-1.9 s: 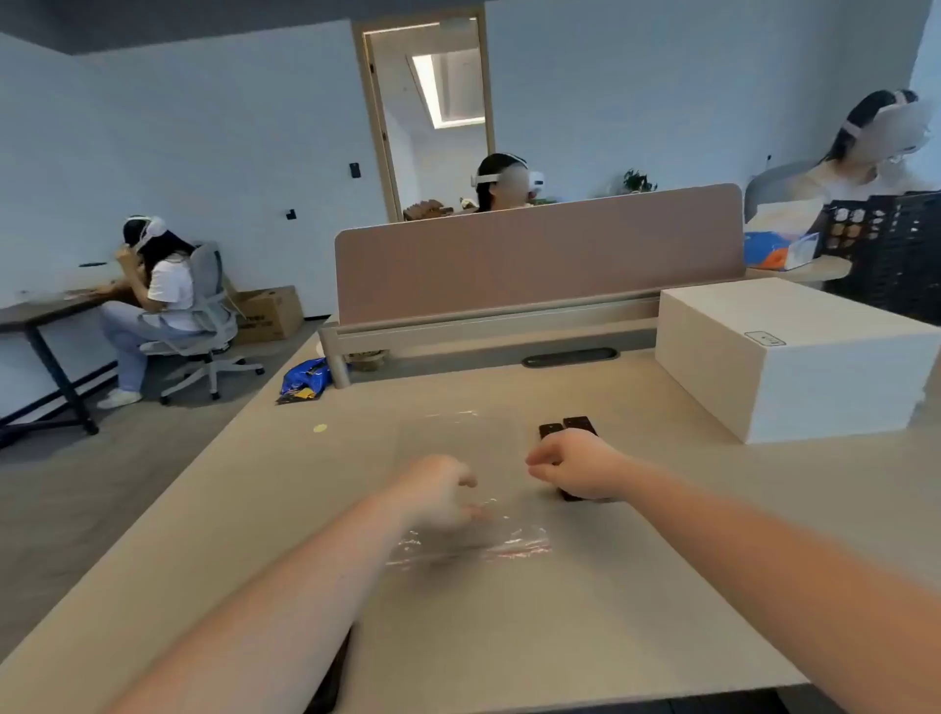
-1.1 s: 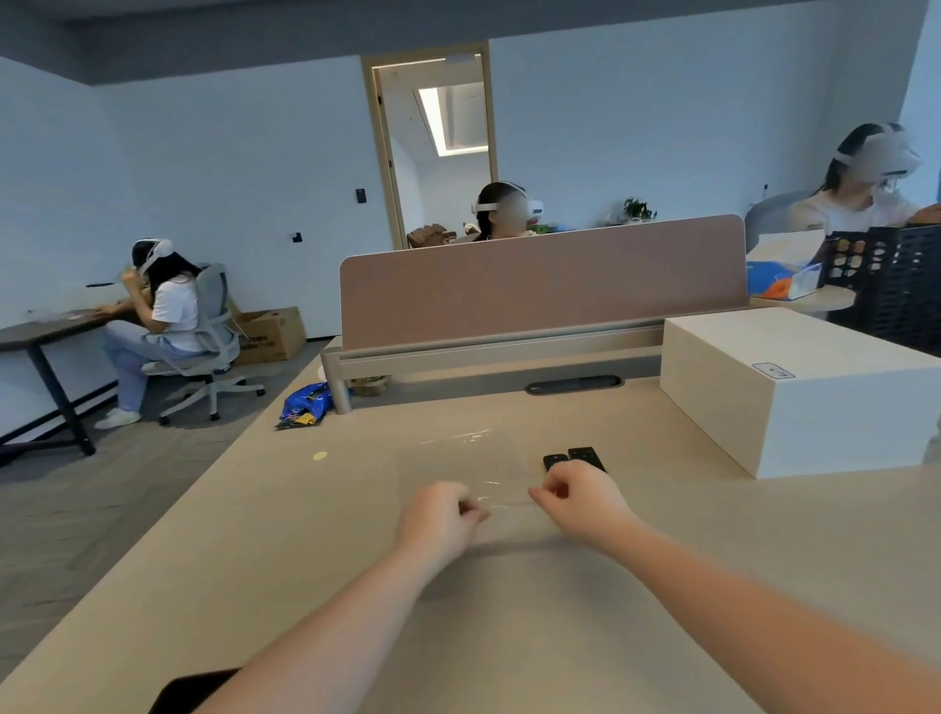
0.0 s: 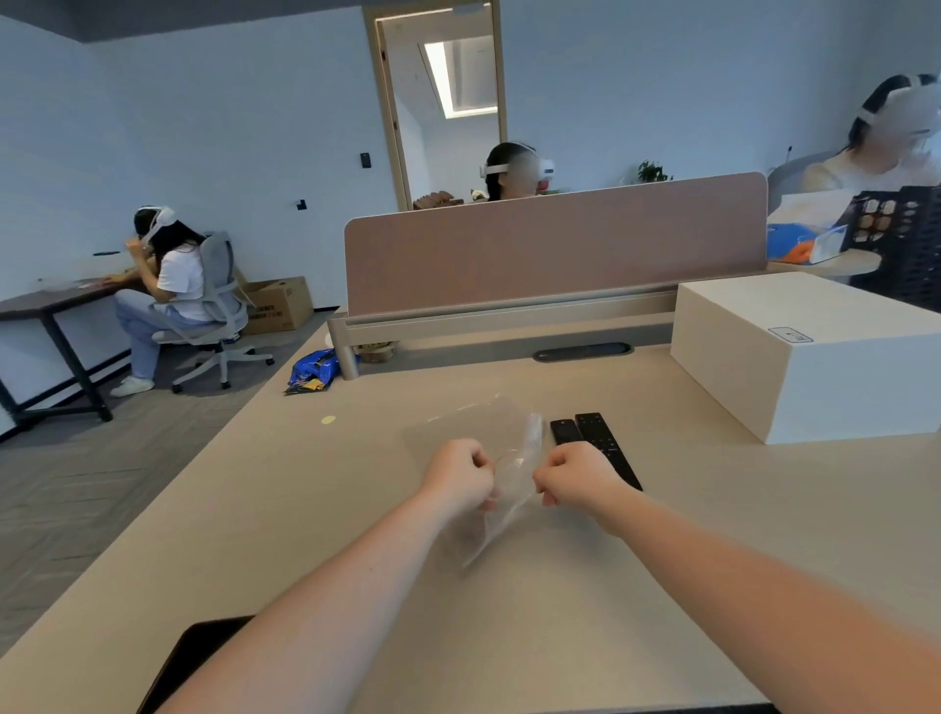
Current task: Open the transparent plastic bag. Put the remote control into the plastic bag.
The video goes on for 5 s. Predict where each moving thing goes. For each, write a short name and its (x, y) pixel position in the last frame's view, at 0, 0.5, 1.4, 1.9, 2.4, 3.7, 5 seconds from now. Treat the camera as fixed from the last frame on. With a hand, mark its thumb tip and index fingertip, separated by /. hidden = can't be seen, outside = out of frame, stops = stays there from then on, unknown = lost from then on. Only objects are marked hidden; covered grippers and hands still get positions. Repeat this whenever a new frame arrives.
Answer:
transparent plastic zip bag: (485, 459) (501, 460) (500, 448) (497, 436) (503, 431) (517, 445) (527, 462)
shorter black remote control: (566, 434) (566, 434) (572, 449) (575, 391) (551, 472) (479, 437) (479, 437)
longer black remote control: (607, 449) (607, 449) (607, 449) (607, 449) (607, 449) (607, 449) (589, 423)
left hand: (484, 470)/(491, 476) (468, 435)/(466, 436) (456, 477)/(485, 439) (464, 469)/(478, 454) (455, 429)/(463, 432) (484, 463)/(486, 473) (493, 446)/(493, 457)
right hand: (547, 481)/(545, 493) (574, 480)/(567, 494) (573, 477)/(583, 470) (598, 410)/(600, 397) (583, 478)/(578, 469) (511, 484)/(492, 492) (607, 441)/(603, 426)

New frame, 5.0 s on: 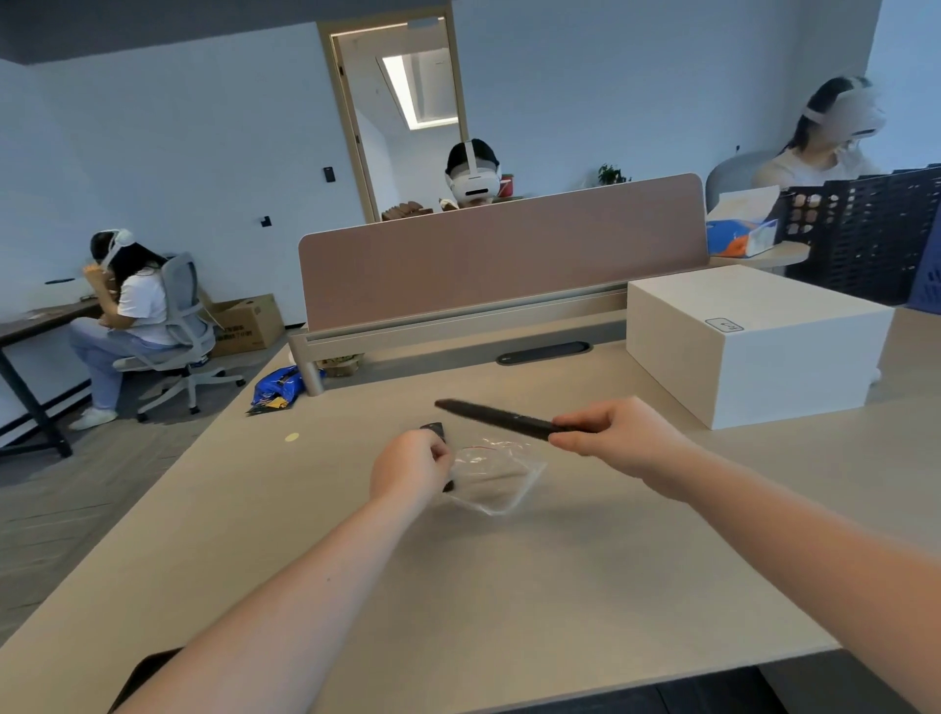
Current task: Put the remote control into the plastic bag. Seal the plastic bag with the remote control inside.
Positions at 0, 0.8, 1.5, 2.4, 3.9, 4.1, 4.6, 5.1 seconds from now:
longer black remote control: (512, 421) (496, 484) (465, 455) (460, 447) stops
left hand: (448, 451)/(450, 461) (461, 454)/(462, 462) (456, 468)/(456, 476) (437, 508)/(438, 504) (423, 511)/(415, 527) (427, 508)/(418, 520) (428, 506)/(425, 511) (423, 510)/(416, 524)
right hand: (551, 437)/(548, 423) (504, 501)/(522, 503) (507, 493)/(493, 489) (541, 470)/(544, 449) (454, 523)/(469, 522) (461, 518)/(472, 523) (448, 502)/(465, 518) (478, 524)/(476, 529)

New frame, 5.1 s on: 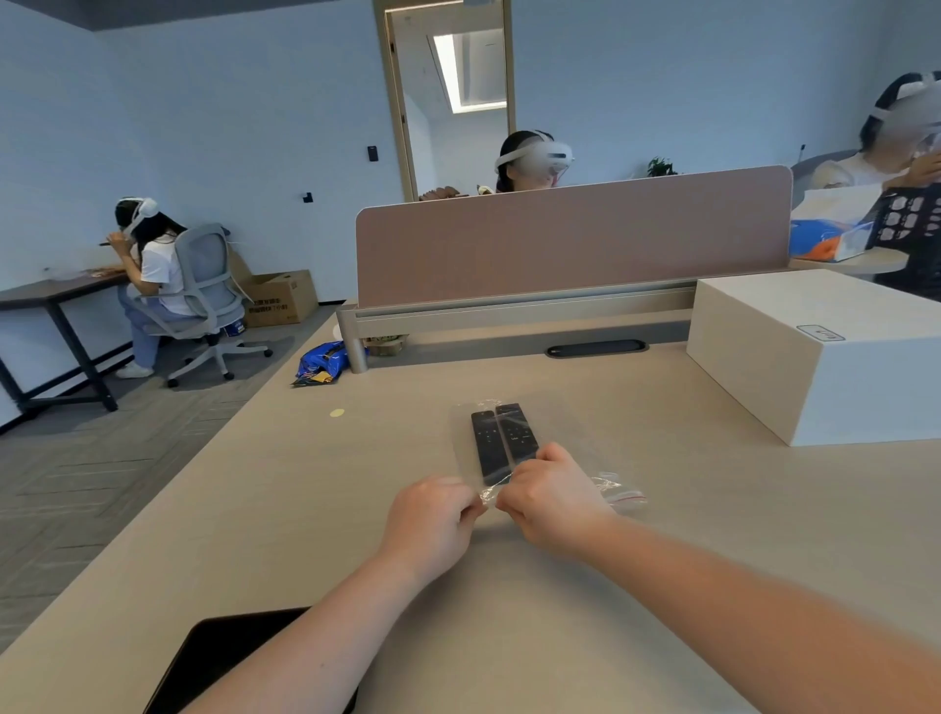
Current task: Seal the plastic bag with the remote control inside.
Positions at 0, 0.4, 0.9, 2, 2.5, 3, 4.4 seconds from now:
transparent plastic zip bag: (532, 449) (525, 451) (533, 452) (537, 480) (550, 458) (639, 420) (654, 407)
shorter black remote control: (490, 446) (490, 446) (490, 446) (490, 446) (513, 431) (605, 390) (631, 383)
longer black remote control: (519, 437) (519, 437) (519, 437) (519, 437) (537, 434) (628, 396) (655, 383)
left hand: (481, 502)/(472, 515) (476, 492)/(471, 505) (473, 495)/(462, 504) (465, 463)/(455, 481) (489, 441)/(486, 447) (584, 397)/(583, 406) (598, 406)/(589, 414)
right hand: (534, 521)/(533, 527) (590, 510)/(576, 515) (666, 508)/(648, 509) (594, 442)/(607, 443) (609, 439)/(609, 440) (709, 395)/(701, 393) (701, 396)/(714, 404)

